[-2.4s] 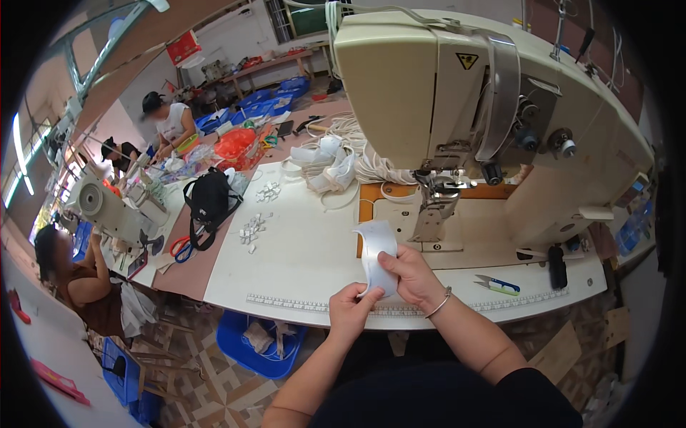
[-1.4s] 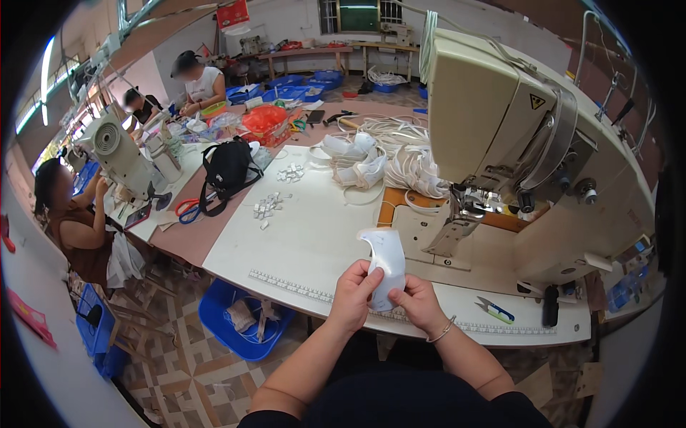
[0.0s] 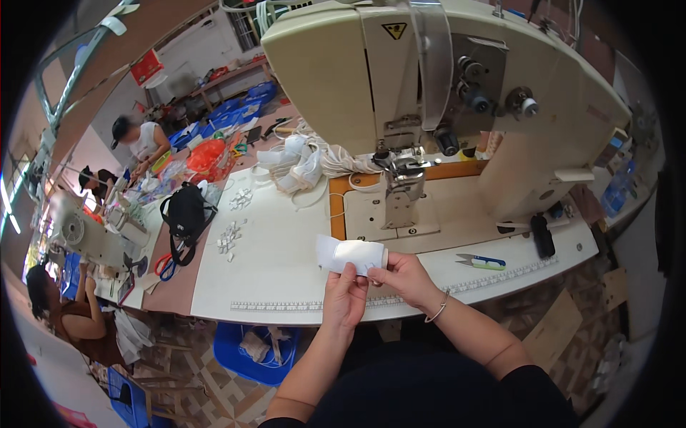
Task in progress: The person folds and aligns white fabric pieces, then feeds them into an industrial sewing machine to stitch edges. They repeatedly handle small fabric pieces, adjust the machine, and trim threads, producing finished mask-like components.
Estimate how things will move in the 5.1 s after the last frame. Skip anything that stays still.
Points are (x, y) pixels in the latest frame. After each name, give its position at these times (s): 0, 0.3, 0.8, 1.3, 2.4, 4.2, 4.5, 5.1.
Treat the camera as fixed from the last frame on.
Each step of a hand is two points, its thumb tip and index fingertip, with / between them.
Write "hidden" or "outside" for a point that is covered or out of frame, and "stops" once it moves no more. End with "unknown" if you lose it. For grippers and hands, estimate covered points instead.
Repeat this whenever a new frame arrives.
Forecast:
white curved fabric piece: (353, 256) (341, 280) (331, 305) (375, 293) (372, 271) (370, 292) stops
left hand: (347, 264)/(349, 251) (327, 282)/(323, 273) (333, 298)/(332, 292) (369, 292)/(366, 282) (371, 271)/(367, 265) (361, 266)/(371, 272) (360, 267)/(369, 272) (355, 268)/(368, 269)
right hand: (371, 272)/(366, 267) (364, 291)/(375, 286) (347, 309)/(352, 305) (392, 300)/(398, 295) (428, 192)/(432, 185) (430, 146)/(440, 134) (423, 150)/(432, 142) (424, 138)/(431, 132)

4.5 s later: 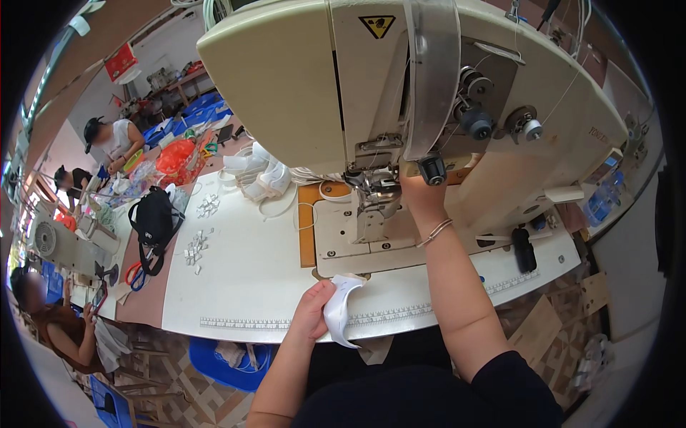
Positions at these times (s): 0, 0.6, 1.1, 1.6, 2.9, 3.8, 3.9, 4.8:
white curved fabric piece: (339, 309) (339, 309) (341, 308) (342, 308) (342, 309) (342, 308) (342, 308) (364, 313)
left hand: (329, 283)/(339, 288) (325, 283)/(338, 284) (320, 282)/(333, 283) (309, 281)/(323, 284) (308, 281)/(323, 285) (310, 281)/(323, 285) (310, 281)/(324, 285) (333, 288)/(348, 287)
right hand: (399, 159)/(410, 150) (401, 148)/(410, 141) (405, 149)/(407, 145) (395, 153)/(400, 148) (382, 149)/(392, 142) (377, 149)/(392, 144) (377, 150)/(392, 145) (382, 145)/(394, 141)

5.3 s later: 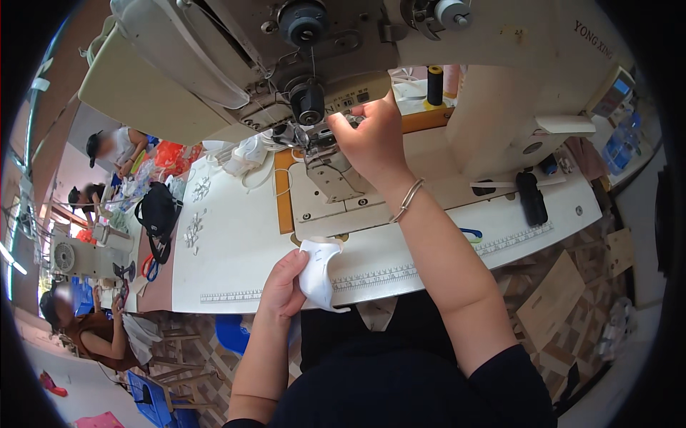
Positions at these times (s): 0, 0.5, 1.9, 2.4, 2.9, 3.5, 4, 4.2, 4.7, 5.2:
white curved fabric piece: (317, 274) (289, 196) (298, 161) (303, 168) (303, 168) (303, 168) (303, 168) (303, 168) (292, 164) (296, 166)
left hand: (302, 251)/(319, 246) (314, 184)/(317, 179) (285, 167)/(281, 156) (293, 234)/(280, 225) (327, 257)/(322, 245) (326, 258)/(322, 247) (309, 240)/(302, 231) (324, 208)/(306, 182) (314, 189)/(323, 172) (312, 188)/(322, 171)
right hand: (330, 114)/(346, 92) (344, 184)/(346, 196) (605, 130)/(613, 112) (592, 115)/(599, 92) (609, 123)/(614, 103) (607, 119)/(612, 98) (601, 133)/(610, 118) (444, 169)/(442, 163) (344, 176)/(342, 183) (343, 176)/(342, 182)

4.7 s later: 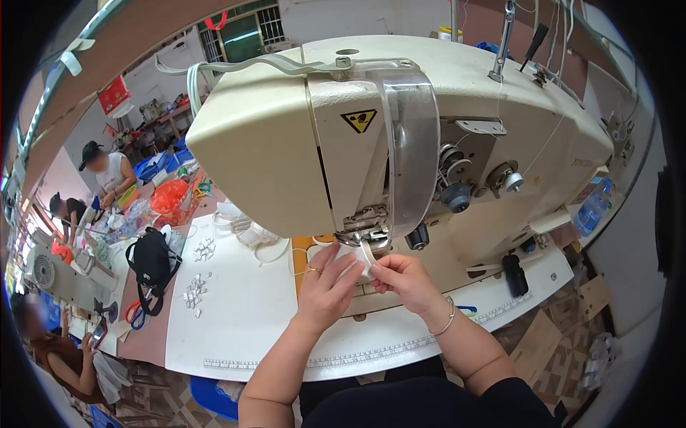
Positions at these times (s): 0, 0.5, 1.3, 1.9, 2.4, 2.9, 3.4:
left hand: (344, 277)/(361, 264) (344, 276)/(360, 263) (346, 275)/(359, 261) (333, 290)/(341, 276) (241, 333)/(236, 326) (240, 332)/(228, 325) (236, 339)/(226, 325)
right hand: (376, 267)/(371, 273) (375, 268)/(372, 272) (375, 265)/(371, 271) (414, 306)/(414, 306) (455, 317)/(456, 314) (453, 317)/(453, 314) (459, 323)/(458, 320)

